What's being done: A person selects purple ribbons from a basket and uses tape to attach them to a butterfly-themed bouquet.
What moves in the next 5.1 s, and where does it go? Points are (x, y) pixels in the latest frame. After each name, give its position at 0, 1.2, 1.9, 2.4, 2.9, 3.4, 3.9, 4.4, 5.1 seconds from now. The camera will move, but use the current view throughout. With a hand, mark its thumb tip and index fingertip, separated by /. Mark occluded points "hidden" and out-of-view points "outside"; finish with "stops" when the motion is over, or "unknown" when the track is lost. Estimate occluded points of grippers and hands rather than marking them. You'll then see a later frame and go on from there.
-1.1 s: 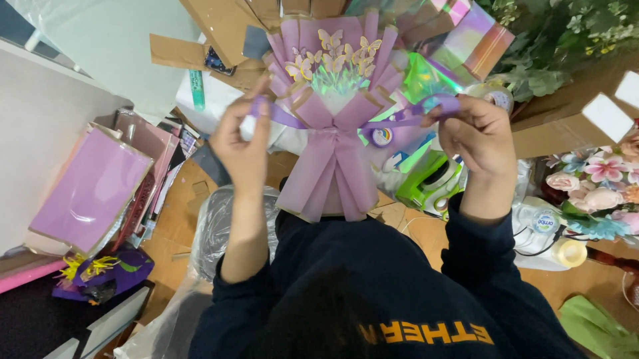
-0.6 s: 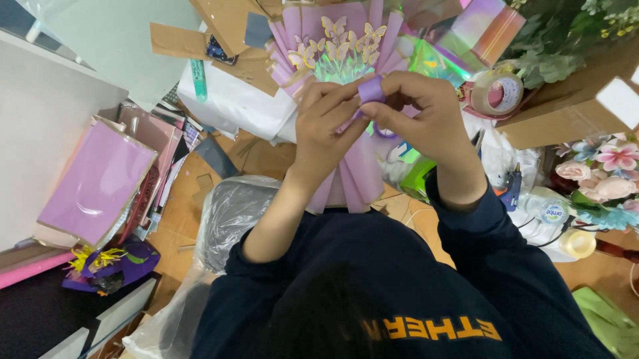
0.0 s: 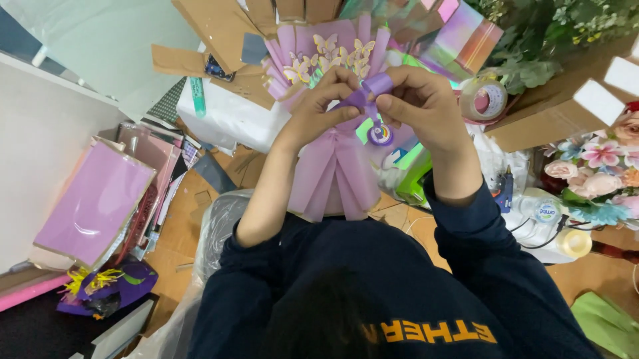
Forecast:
purple satin ribbon: (367, 93) (389, 76) (399, 132) (374, 218) (344, 220) (345, 216) (345, 223) (368, 234) (384, 136)
left hand: (358, 109)/(361, 109) (350, 116)/(354, 101) (329, 142)/(352, 132) (337, 141)/(349, 143) (334, 141)/(340, 142) (334, 138)/(338, 137) (333, 136)/(337, 135) (335, 134)/(343, 132) (357, 145)/(366, 137)
right hand: (380, 100)/(374, 92) (396, 58)/(396, 55) (426, 112)/(423, 108) (403, 290)/(401, 287) (348, 279)/(362, 279) (348, 281)/(364, 280) (347, 283)/(362, 284) (386, 298)/(399, 301) (415, 143)/(439, 144)

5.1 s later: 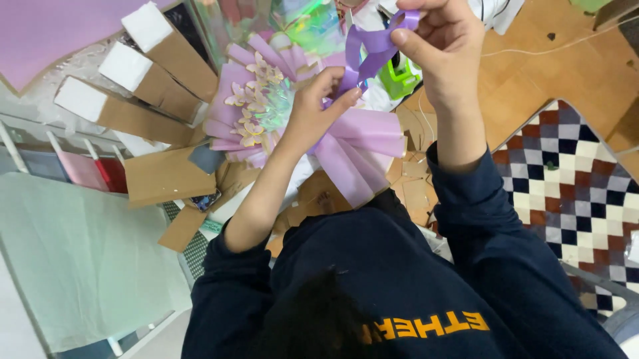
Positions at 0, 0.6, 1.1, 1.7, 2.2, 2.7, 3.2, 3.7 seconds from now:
purple satin ribbon: (367, 62) (324, 13) (316, 14) outside (380, 2) (422, 52) (438, 142) (404, 166)
left hand: (358, 93)/(354, 83) (317, 37)/(331, 45) (316, 53)/(313, 60) (333, 19)/(338, 14) (378, 42)/(370, 16) (339, 127)/(330, 123) (323, 127)/(325, 121) (327, 132)/(324, 130)
right hand: (393, 33)/(407, 10) (370, 13)/outside outside (365, 3)/outside outside outside (518, 148)/(532, 141) (463, 188)/(471, 186)

